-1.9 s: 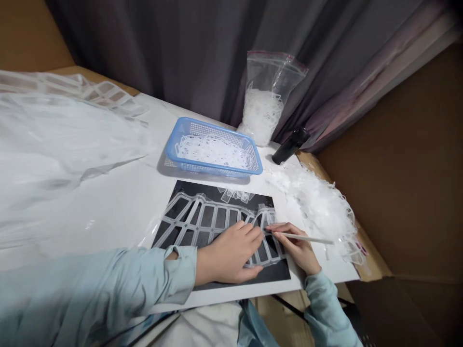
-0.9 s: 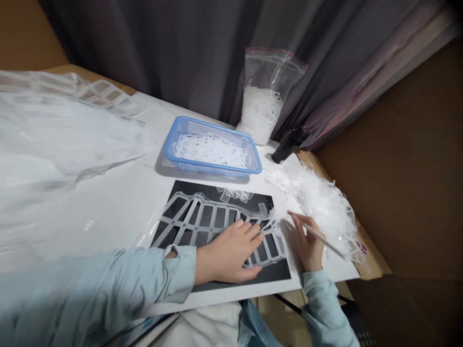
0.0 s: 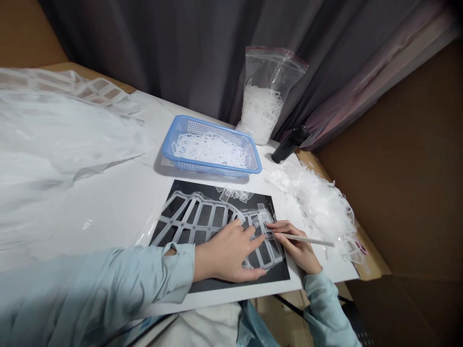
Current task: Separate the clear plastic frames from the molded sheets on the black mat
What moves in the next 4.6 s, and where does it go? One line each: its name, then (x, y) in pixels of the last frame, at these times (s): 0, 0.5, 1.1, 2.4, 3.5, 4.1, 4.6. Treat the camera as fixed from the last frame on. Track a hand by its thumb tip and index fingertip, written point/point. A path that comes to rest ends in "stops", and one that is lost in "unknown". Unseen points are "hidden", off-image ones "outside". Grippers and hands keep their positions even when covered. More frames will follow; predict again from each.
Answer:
white craft knife: (301, 239) (300, 238) (304, 239) (300, 235) (299, 244) (297, 249) (338, 239)
right hand: (277, 235)/(272, 235) (276, 234)/(272, 235) (278, 231)/(273, 229) (275, 233)/(270, 233) (274, 236)/(267, 232) (272, 235)/(266, 233) (308, 225)/(302, 222)

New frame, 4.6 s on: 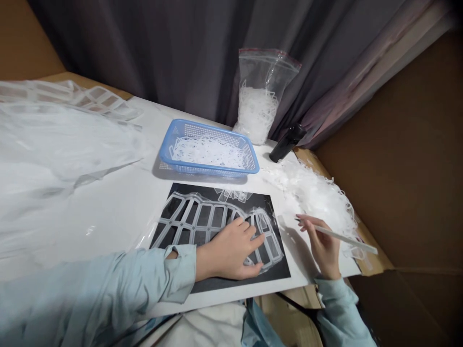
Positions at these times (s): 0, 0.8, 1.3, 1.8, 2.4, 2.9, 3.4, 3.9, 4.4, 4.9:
white craft knife: (336, 235) (313, 262) (314, 268) (333, 251) (333, 264) (348, 312) outside outside outside (261, 330)
molded plastic frame sheet: (215, 228) (216, 231) (217, 230) (218, 231) (223, 239) (231, 241) (355, 232) (391, 236) (310, 216) (361, 210)
left hand: (263, 266)/(264, 237) (267, 295)/(275, 262) (267, 294)/(275, 262) (266, 294)/(276, 264) (257, 303)/(267, 275) (170, 260)/(155, 259) outside unknown
right hand: (307, 222)/(301, 220) (285, 259)/(279, 259) (284, 262)/(278, 260) (304, 234)/(298, 229) (303, 251)/(294, 250) (308, 289)/(293, 281) (343, 333)/(331, 329) (325, 325)/(310, 321) (253, 338)/(240, 338) (265, 294)/(256, 306)

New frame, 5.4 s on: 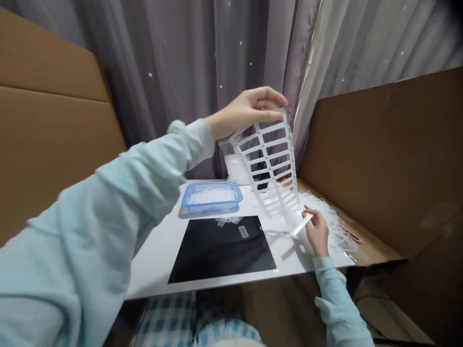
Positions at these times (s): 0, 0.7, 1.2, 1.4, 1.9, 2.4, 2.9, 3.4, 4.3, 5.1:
white craft knife: (302, 223) (283, 248) (212, 233) (208, 240) (201, 251) (211, 223) (205, 222) (206, 246) (206, 251) (195, 271)
molded plastic frame sheet: (271, 166) (217, 244) (212, 251) (211, 251) (206, 251) (208, 245) (207, 243) (214, 245) stops
small clear plastic frame: hidden hidden (182, 253) (182, 253) (185, 247) (202, 225) (201, 232) stops
left hand: (282, 122)/(285, 111) (164, 258)/(176, 259) (169, 273)/(184, 270) (168, 271)/(183, 269) (163, 270)/(181, 261) (166, 267)/(180, 258) (168, 268)/(177, 261) (165, 288)/(176, 284) (168, 285)/(180, 281) (171, 286)/(179, 282)
right hand: (302, 215)/(303, 213) (257, 236)/(249, 233) (194, 233)/(198, 234) (189, 239)/(198, 236) (184, 251)/(191, 247) (203, 212)/(212, 213) (198, 212)/(200, 208) (179, 260)/(180, 260) (182, 271)/(184, 272) (183, 266)/(182, 275)

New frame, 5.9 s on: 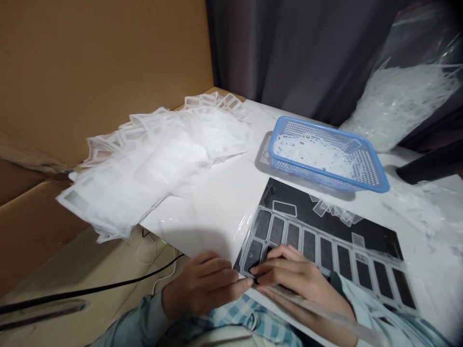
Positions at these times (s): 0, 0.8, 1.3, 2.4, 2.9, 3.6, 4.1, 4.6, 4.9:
white craft knife: (318, 310) (349, 230) (328, 251) (387, 242) (448, 252) (330, 294) outside (376, 224) (370, 243)
molded plastic frame sheet: (318, 268) (318, 269) (320, 274) (319, 266) (324, 270) (330, 272) (333, 273) (329, 273) (326, 272)
small clear plastic frame: (253, 256) (284, 208) stops
left hand: (239, 284)/(250, 283) (241, 284)/(249, 286) (241, 277)/(275, 254) (232, 288)/(274, 252) (236, 278)/(273, 246) (246, 301)/(266, 289) (248, 302)/(268, 290) (253, 300)/(269, 291) (259, 284)/(283, 276)
right hand: (262, 289)/(259, 292) (302, 212)/(302, 213) (282, 249)/(284, 250) (332, 200)/(333, 201) (353, 206)/(353, 206) (276, 284)/(283, 293) (284, 291)/(274, 289) (328, 203)/(327, 210) (315, 225)/(319, 231)

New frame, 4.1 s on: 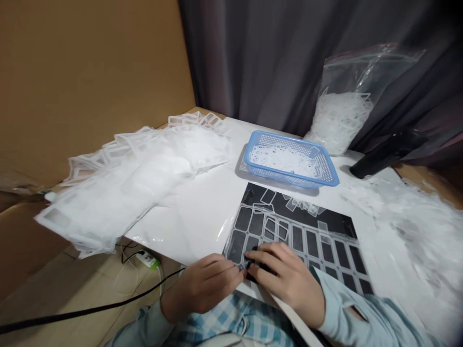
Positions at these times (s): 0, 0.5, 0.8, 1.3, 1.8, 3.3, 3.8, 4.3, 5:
white craft knife: (289, 313) (327, 209) (321, 224) (309, 236) (309, 288) (352, 226) (332, 263) (322, 290) (322, 309)
left hand: (229, 287)/(247, 276) (233, 284)/(248, 276) (240, 275)/(260, 263) (246, 283)/(266, 254) (245, 281)/(265, 256) (244, 282)/(266, 256) (253, 285)/(263, 281) stops
right hand: (258, 273)/(253, 275) (293, 198)/(294, 205) (282, 217)/(287, 221) (273, 242)/(275, 245) (273, 243)/(269, 246) (314, 198)/(313, 197) (288, 249)/(286, 251) (273, 281)/(274, 285) (285, 260)/(277, 261)

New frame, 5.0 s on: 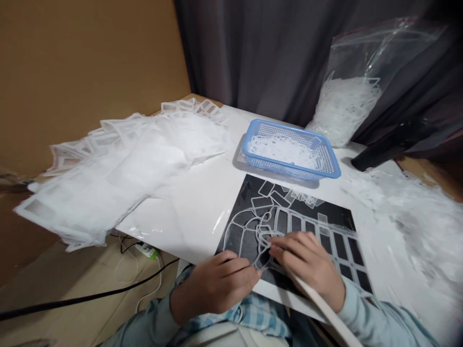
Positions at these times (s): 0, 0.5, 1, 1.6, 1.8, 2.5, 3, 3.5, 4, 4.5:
white craft knife: (320, 304) (391, 231) (334, 249) (334, 270) (334, 276) (330, 288) (333, 274) (333, 276) (330, 256) (327, 242)
left hand: (250, 282)/(262, 276) (255, 277)/(264, 275) (262, 289)/(282, 258) (269, 291)/(284, 257) (276, 297)/(284, 254) (274, 294)/(281, 252) (279, 298)/(282, 247) stops
right hand: (282, 254)/(274, 254) (330, 202)/(330, 203) (290, 242)/(292, 246) (288, 243)/(286, 248) (288, 244)/(284, 246) (291, 242)/(283, 239) (292, 238)/(284, 238) (295, 232)/(288, 232) (290, 229)/(288, 231) (286, 236)/(287, 240)

